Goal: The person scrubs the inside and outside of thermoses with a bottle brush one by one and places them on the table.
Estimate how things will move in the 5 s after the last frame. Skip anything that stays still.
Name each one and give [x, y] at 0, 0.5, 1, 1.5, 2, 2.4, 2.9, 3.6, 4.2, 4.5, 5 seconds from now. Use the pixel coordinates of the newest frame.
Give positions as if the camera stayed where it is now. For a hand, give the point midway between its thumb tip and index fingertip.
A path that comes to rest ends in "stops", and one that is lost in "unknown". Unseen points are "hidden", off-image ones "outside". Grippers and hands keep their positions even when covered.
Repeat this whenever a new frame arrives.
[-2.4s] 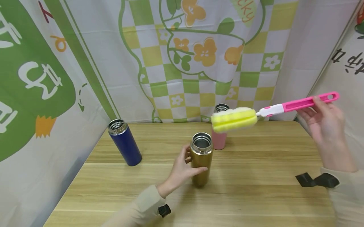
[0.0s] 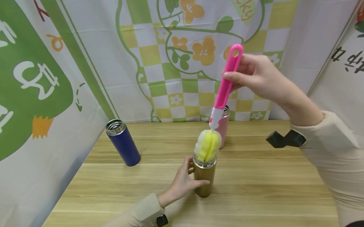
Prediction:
gold thermos: [204, 177] [204, 177] [204, 176] [204, 174] [204, 174] [198, 171] [192, 169] [184, 171] [180, 174] stops
pink-handled sponge bottle brush: [219, 108] [212, 115] [206, 125] [204, 139] [204, 148] [211, 145] [218, 150] [225, 152] [236, 153] [235, 153] [219, 160]
left hand: [199, 168] [198, 168] [198, 168] [199, 168] [198, 167] [195, 166] [191, 167] [185, 168] [182, 171] stops
right hand: [219, 78] [206, 87] [199, 101] [194, 123] [196, 134] [210, 134] [225, 137] [250, 135] [265, 136] [262, 137] [243, 146]

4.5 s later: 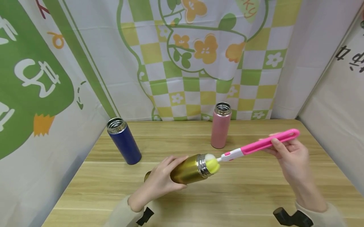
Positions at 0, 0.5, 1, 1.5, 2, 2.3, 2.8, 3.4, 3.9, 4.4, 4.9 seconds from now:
gold thermos: [181, 172] [184, 173] [189, 171] [185, 172] [183, 175] [183, 175] [179, 175] [185, 176] [185, 176] [183, 175] [182, 175]
pink-handled sponge bottle brush: [237, 153] [220, 160] [220, 160] [222, 157] [234, 156] [237, 156] [229, 158] [221, 161] [217, 164] [221, 162] [230, 159]
left hand: [183, 170] [185, 171] [190, 169] [186, 169] [184, 173] [184, 174] [182, 173] [188, 174] [188, 174] [185, 173] [184, 173]
right hand: [264, 137] [244, 146] [232, 149] [248, 141] [262, 139] [265, 140] [255, 142] [233, 151] [231, 154] [246, 147] [259, 143]

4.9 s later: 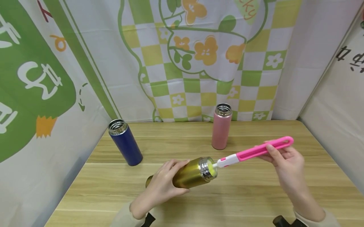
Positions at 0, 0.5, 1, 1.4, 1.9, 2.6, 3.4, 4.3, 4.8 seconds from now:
gold thermos: [183, 176] [179, 175] [178, 174] [186, 174] [187, 174] [182, 175] [178, 178] [160, 172] [163, 172]
pink-handled sponge bottle brush: [231, 160] [235, 158] [226, 159] [219, 163] [219, 164] [229, 161] [240, 160] [291, 142] [280, 143]
left hand: [185, 174] [182, 174] [182, 173] [188, 173] [189, 173] [185, 173] [181, 177] [163, 171] [167, 170]
right hand: [260, 144] [263, 142] [252, 144] [233, 154] [233, 154] [257, 146] [270, 144] [329, 134] [310, 133]

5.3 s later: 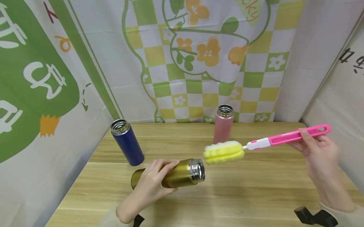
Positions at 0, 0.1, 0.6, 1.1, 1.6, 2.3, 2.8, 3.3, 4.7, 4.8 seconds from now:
gold thermos: [169, 175] [170, 176] [172, 178] [172, 175] [172, 170] [171, 166] [171, 167] [174, 172] [179, 167] [180, 169]
pink-handled sponge bottle brush: [266, 143] [264, 142] [258, 141] [258, 138] [258, 142] [258, 153] [257, 150] [260, 143] stops
left hand: [173, 174] [174, 175] [178, 177] [178, 173] [178, 168] [176, 163] [176, 165] [178, 171] [167, 149] [166, 148]
right hand: [292, 131] [290, 130] [283, 127] [285, 125] [286, 127] [283, 134] [281, 133] [285, 130] [288, 137] [286, 137]

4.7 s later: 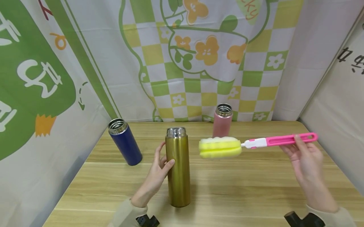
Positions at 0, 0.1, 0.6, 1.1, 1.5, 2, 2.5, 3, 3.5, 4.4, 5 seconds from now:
gold thermos: [178, 167] [179, 169] [181, 171] [187, 173] [186, 171] [184, 162] [183, 159] [185, 164] [187, 170] [184, 168] [186, 170]
pink-handled sponge bottle brush: [259, 143] [257, 143] [252, 142] [242, 133] [235, 136] [234, 153] [234, 166] [232, 157] [235, 137] [245, 131] [241, 131]
left hand: [165, 149] [165, 148] [167, 149] [172, 152] [171, 149] [167, 143] [166, 140] [170, 144] [174, 148] [173, 150] [175, 151]
right hand: [287, 136] [285, 137] [279, 136] [269, 129] [260, 131] [256, 141] [254, 146] [253, 140] [259, 129] [270, 129] [266, 129]

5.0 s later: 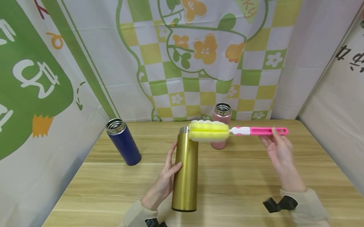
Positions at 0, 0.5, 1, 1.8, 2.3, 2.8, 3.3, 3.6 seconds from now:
gold thermos: [185, 170] [186, 167] [182, 161] [184, 164] [184, 169] [187, 170] [184, 174] [184, 174]
pink-handled sponge bottle brush: [239, 131] [233, 136] [229, 160] [230, 155] [232, 138] [233, 133] [229, 134] [229, 134]
left hand: [174, 151] [172, 150] [167, 146] [170, 147] [173, 152] [175, 155] stops
right hand: [264, 128] [257, 131] [250, 144] [250, 140] [254, 131] stops

